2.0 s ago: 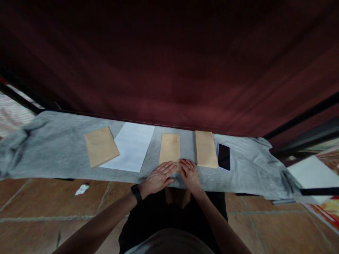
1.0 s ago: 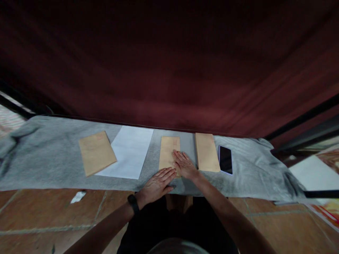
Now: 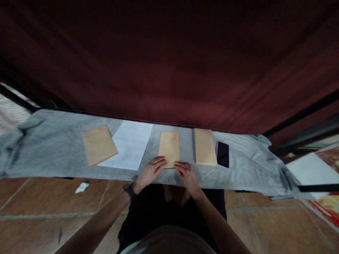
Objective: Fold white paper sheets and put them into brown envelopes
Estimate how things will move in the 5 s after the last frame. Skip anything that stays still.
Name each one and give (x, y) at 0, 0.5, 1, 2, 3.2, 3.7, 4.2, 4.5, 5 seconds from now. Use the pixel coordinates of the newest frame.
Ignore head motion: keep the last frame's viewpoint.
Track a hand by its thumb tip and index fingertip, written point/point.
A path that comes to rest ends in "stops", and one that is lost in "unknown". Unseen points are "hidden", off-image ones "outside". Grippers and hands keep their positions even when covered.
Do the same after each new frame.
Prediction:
brown envelope: (169, 149) (169, 149) (170, 149) (170, 148) (169, 150) (169, 149) (169, 150) (169, 149) (178, 143)
left hand: (164, 167)/(168, 164) (163, 165)/(167, 162) (167, 175)/(171, 167) (163, 163)/(162, 155) (179, 144)/(180, 137) (174, 173)/(175, 160) (163, 172)/(161, 161) (162, 166)/(158, 154) (171, 161)/(168, 154)
right hand: (176, 169)/(172, 167) (174, 169)/(171, 164) (173, 177)/(172, 167) (170, 172)/(170, 165) (170, 174)/(174, 162) (170, 174)/(173, 163) (168, 179)/(169, 167) (169, 174)/(169, 166) (180, 161)/(177, 165)

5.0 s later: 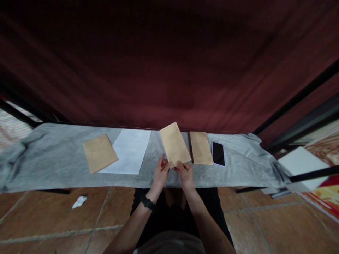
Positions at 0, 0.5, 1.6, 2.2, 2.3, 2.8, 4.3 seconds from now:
brown envelope: (175, 145) (170, 152) stops
left hand: (170, 162)/(166, 156) (165, 166)/(163, 158) (178, 155)/(180, 148) (175, 179)/(179, 167) (175, 182)/(178, 169) (174, 189)/(177, 171) (168, 178)/(169, 166)
right hand: (178, 161)/(175, 165) (177, 171)/(174, 170) (175, 177)/(174, 168) (181, 176)/(175, 168) (181, 175)/(176, 168) (174, 165)/(172, 157) (175, 180)/(175, 167)

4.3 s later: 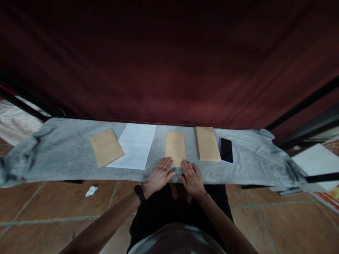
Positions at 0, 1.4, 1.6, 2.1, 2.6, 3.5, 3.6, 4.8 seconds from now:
left hand: (174, 174)/(174, 162) (176, 153)/(173, 145) (179, 165)/(181, 155) (181, 171)/(181, 159) (179, 170)/(180, 159) (176, 175)/(173, 163) (174, 174)/(171, 162) (172, 170)/(169, 159)
right hand: (180, 176)/(181, 163) (180, 175)/(181, 163) (182, 173)/(181, 164) (178, 151)/(179, 144) (178, 158)/(179, 150) (184, 174)/(183, 164) (185, 173)/(183, 164) (186, 164)/(185, 164)

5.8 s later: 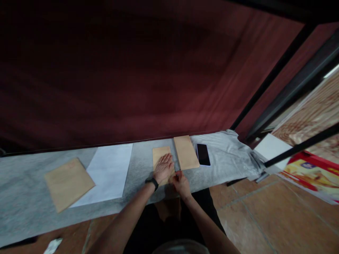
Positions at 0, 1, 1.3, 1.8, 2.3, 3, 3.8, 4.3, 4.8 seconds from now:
brown envelope: (163, 164) (163, 164) (172, 158) (187, 149) stops
right hand: (175, 178)/(174, 175) (177, 177)/(178, 175) (186, 171)/(186, 169) (200, 161)/(198, 159) (198, 161)/(197, 160) (199, 159)/(198, 160) (193, 147)/(192, 152) (190, 146)/(189, 152) (197, 152)/(195, 153)

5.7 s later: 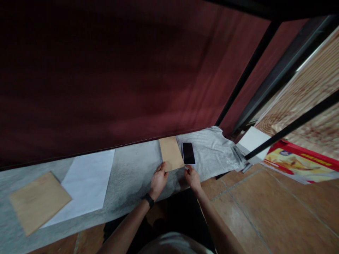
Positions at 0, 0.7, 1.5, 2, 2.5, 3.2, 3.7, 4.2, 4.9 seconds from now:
white paper sheet: (85, 183) (85, 183) (85, 183) (84, 185) (94, 190) (129, 179) (132, 176) stops
left hand: (166, 173)/(167, 163) (168, 173)/(167, 164) (150, 187)/(151, 177) (105, 200)/(102, 192) (117, 194)/(121, 188) (136, 196)/(133, 186) (132, 189)/(130, 177) (135, 163)/(132, 155) (136, 158)/(136, 151)

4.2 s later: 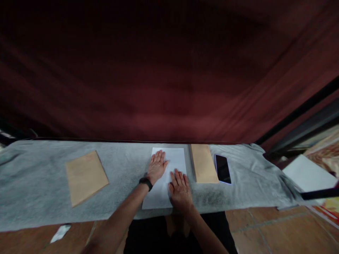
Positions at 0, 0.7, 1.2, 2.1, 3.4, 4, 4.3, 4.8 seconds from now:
white paper sheet: (166, 176) (167, 176) (168, 177) (169, 179) (171, 186) (169, 177) stops
left hand: (167, 162)/(165, 153) (168, 157)/(168, 150) (165, 203)/(167, 187) (150, 212)/(159, 194) (146, 200)/(150, 195) (150, 185)/(150, 184) (150, 183)/(150, 175) (151, 182)/(150, 171)
right hand: (172, 184)/(171, 173) (170, 185)/(172, 173) (173, 190)/(172, 179) (185, 209)/(182, 195) (192, 206)/(187, 200) (190, 189)/(187, 188) (188, 187)/(188, 179) (182, 185)/(181, 174)

